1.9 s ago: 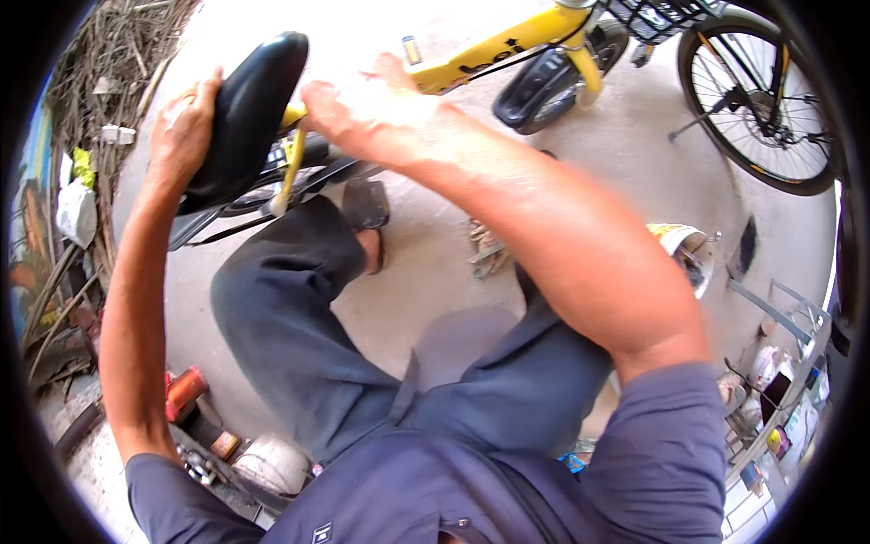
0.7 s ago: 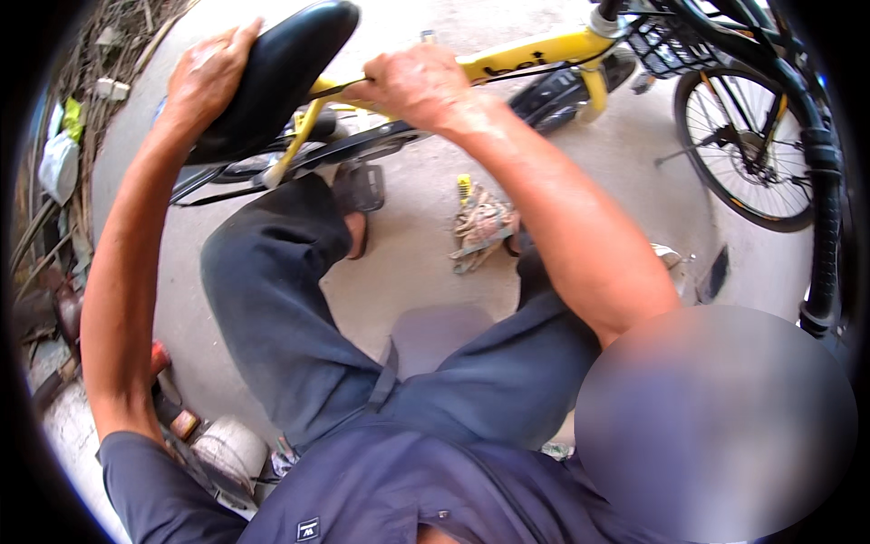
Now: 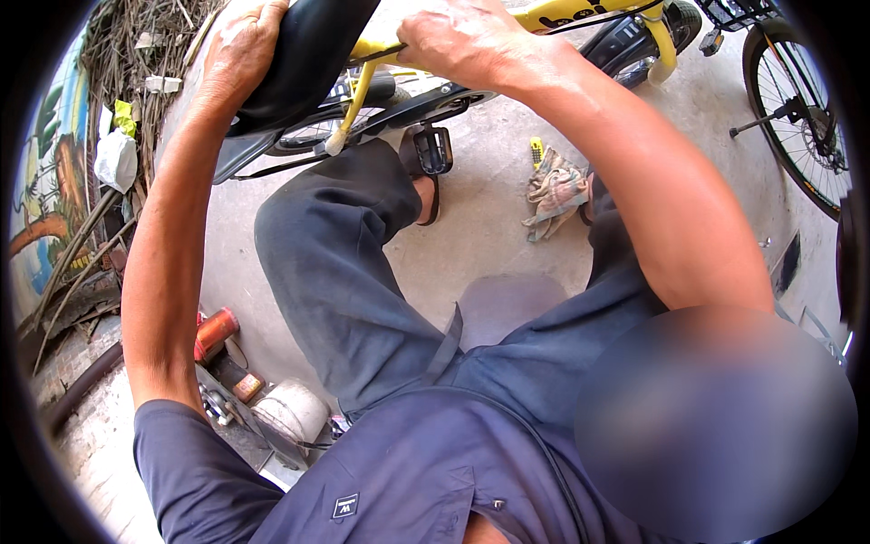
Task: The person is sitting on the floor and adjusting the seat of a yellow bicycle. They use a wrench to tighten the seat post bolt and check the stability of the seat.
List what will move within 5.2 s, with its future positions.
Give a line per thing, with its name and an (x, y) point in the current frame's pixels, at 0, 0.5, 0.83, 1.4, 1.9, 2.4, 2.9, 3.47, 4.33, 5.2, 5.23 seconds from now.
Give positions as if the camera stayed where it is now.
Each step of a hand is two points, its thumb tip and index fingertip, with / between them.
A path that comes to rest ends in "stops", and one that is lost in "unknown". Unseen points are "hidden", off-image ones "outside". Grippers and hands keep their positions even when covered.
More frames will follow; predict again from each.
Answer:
dark metal open-end wrench: (386, 52) (398, 51) (394, 46) (386, 44) (372, 44) (359, 51) (387, 50) (391, 46) (390, 49) (406, 51) (406, 50)
small yellow bicycle with black saddle: (405, 63) (419, 64) (417, 61) (415, 62) (389, 59) (373, 63) (406, 63) (417, 64) (423, 62) (431, 65) (431, 65)
right hand: (418, 47)/(429, 48) (438, 38)/(442, 42) (426, 34)/(437, 38) (421, 35)/(433, 38) (399, 27)/(401, 25) (386, 30)/(389, 30) (421, 41)/(430, 45) (415, 45)/(429, 43) (409, 52)/(428, 50) (430, 50)/(450, 50) (429, 49)/(448, 49)

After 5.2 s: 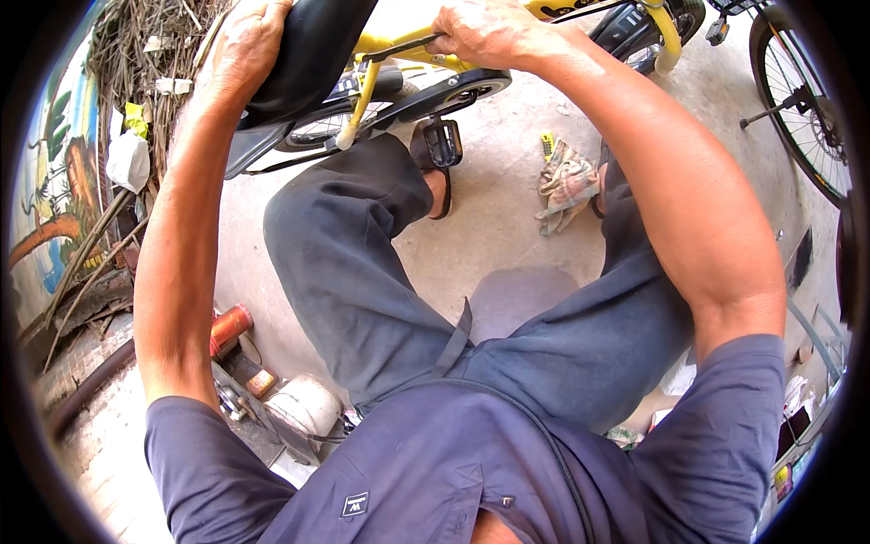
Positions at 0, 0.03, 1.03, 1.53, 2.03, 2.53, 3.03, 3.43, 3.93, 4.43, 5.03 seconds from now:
dark metal open-end wrench: (411, 45) (411, 44) hidden hidden (392, 42) (393, 42) (402, 42) (449, 36) (387, 63) (400, 54) (416, 43)
small yellow bicycle with black saddle: (438, 58) (438, 59) (399, 102) (396, 100) (420, 55) (422, 58) (425, 58) (454, 53) (489, 35) (339, 114) (432, 67)
left hand: (274, 3)/outside (273, 4)/outside (270, 6)/outside (273, 1)/outside outside (271, 19)/(280, 5) (282, 18)/(287, 1) (288, 11)/(288, 1) outside (219, 57)/(226, 51) (302, 101)/(288, 79)
right hand: (435, 43)/(455, 43) (433, 42)/(453, 42) (377, 31)/(379, 35) (365, 33)/(363, 34) (420, 39)/(429, 29) (411, 42)/(432, 37) (412, 45)/(432, 37) (476, 39)/(488, 29) (397, 55)/(413, 62) (399, 45)/(411, 45) (433, 35)/(448, 30)

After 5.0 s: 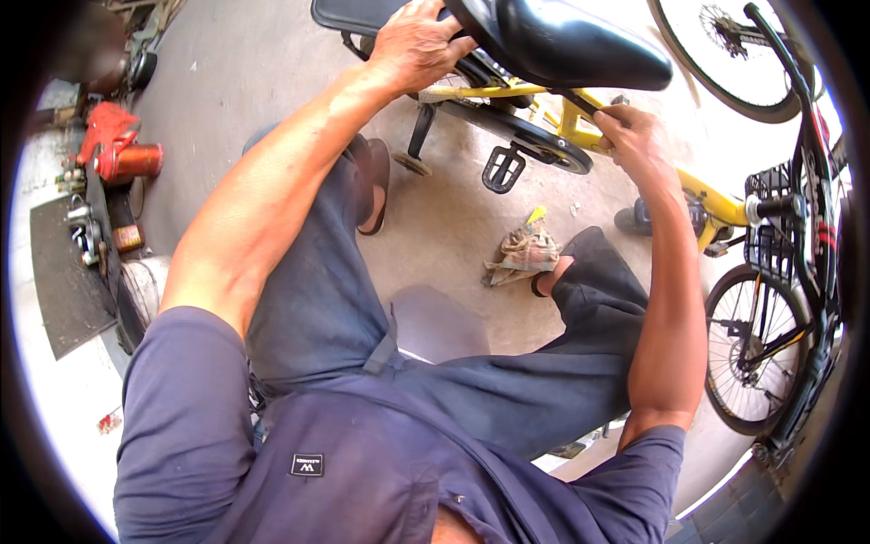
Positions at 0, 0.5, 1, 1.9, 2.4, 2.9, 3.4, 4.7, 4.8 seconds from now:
dark metal open-end wrench: (580, 102) (591, 111) (601, 120) (614, 129) (605, 134) (610, 132) (599, 132) (611, 140) (610, 137)
small yellow bicycle with black saddle: (578, 129) (589, 132) (578, 125) (581, 125) (590, 119) stops
left hand: (465, 41)/(473, 13) (487, 39)/(484, 23) (534, 29)/(530, 30) (527, 39)/(533, 24) (527, 39)/(532, 24) (527, 42)/(531, 20) (530, 48)/(530, 25) stops
right hand: (603, 116)/(602, 116) (614, 119)/(613, 125) (617, 133)/(621, 134) (634, 140)/(635, 136) (614, 144)/(613, 145) (623, 143)/(624, 146) (601, 150)/(600, 154) (635, 160)/(639, 151) (634, 159)/(637, 149)

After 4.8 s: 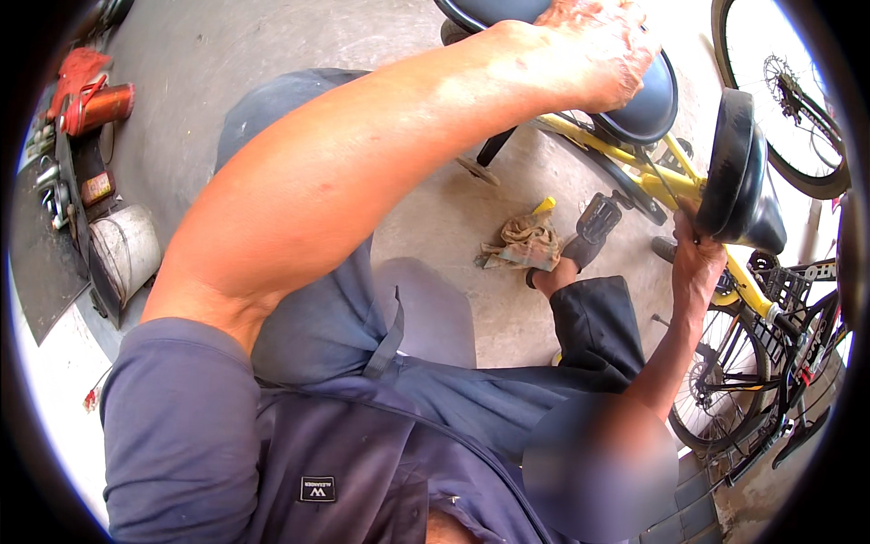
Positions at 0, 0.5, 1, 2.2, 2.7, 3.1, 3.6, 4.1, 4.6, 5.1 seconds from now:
dark metal open-end wrench: (662, 180) (660, 181) (667, 180) (633, 181) (646, 161) (653, 148) (653, 174) (670, 155) stops
small yellow bicycle with black saddle: (672, 188) (671, 189) (673, 202) (634, 115) (637, 113) (652, 115) (645, 175) stops
left hand: (638, 75)/(640, 40) (638, 57)/(646, 39) (631, 68)/(639, 36) outside outside outside outside outside outside outside
right hand: (679, 214)/(684, 202) (676, 214)/(680, 202) (680, 212)/(683, 215) (640, 207)/(629, 199) (653, 189)/(641, 176) (660, 172)/(650, 161) (673, 179)/(661, 182) (683, 177)/(670, 192) (676, 177)/(673, 176) (680, 180)/(679, 176)

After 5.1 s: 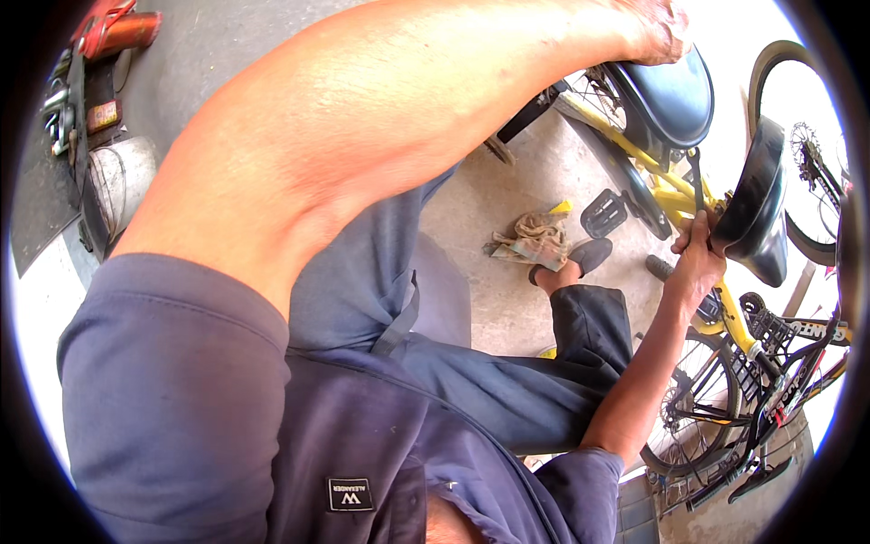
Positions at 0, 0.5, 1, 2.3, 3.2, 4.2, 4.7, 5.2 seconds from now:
dark metal open-end wrench: (697, 184) (696, 183) (698, 192) (673, 182) (685, 192) (692, 196) (683, 186) (676, 183)
right hand: (701, 212)/(699, 208) (699, 210)/(701, 202) (706, 221)/(696, 233) (671, 207)/(659, 204) (693, 217)/(682, 215) (702, 223)/(697, 228) (693, 212)/(687, 217) (675, 207)/(664, 205)

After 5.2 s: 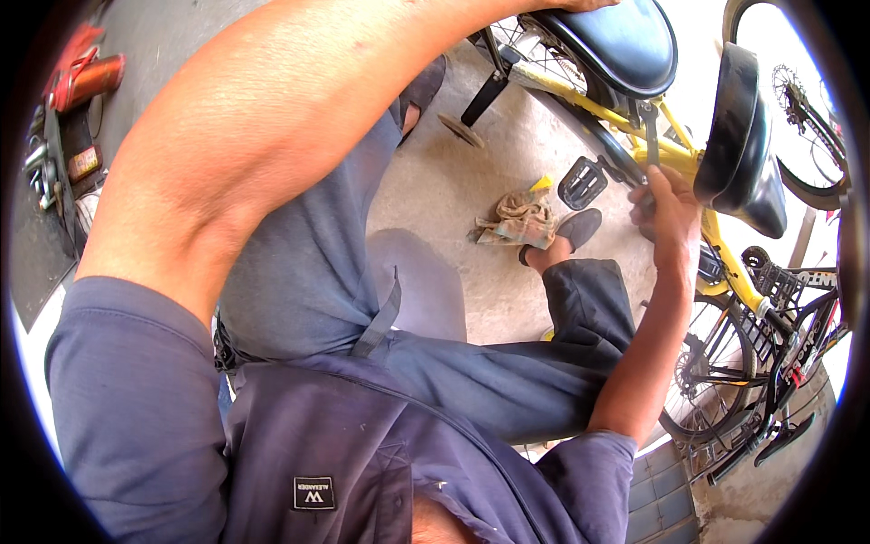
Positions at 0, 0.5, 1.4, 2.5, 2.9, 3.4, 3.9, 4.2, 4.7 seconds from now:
dark metal open-end wrench: (652, 140) (658, 143) (667, 143) (670, 156) (722, 311) (517, 318) (471, 298) (478, 298) (490, 299)
small yellow bicycle with black saddle: (669, 159) (668, 161) (659, 159) (664, 166) (678, 173) (639, 75) (630, 46) (640, 62) (590, 97)
right hand: (653, 165)/(644, 166) (668, 171)/(661, 174) (685, 166)/(680, 171) (682, 187)/(672, 196) (709, 336)/(707, 324) (516, 330)/(511, 323) (471, 309)/(465, 302) (476, 317)/(471, 311) (485, 313)/(480, 306)

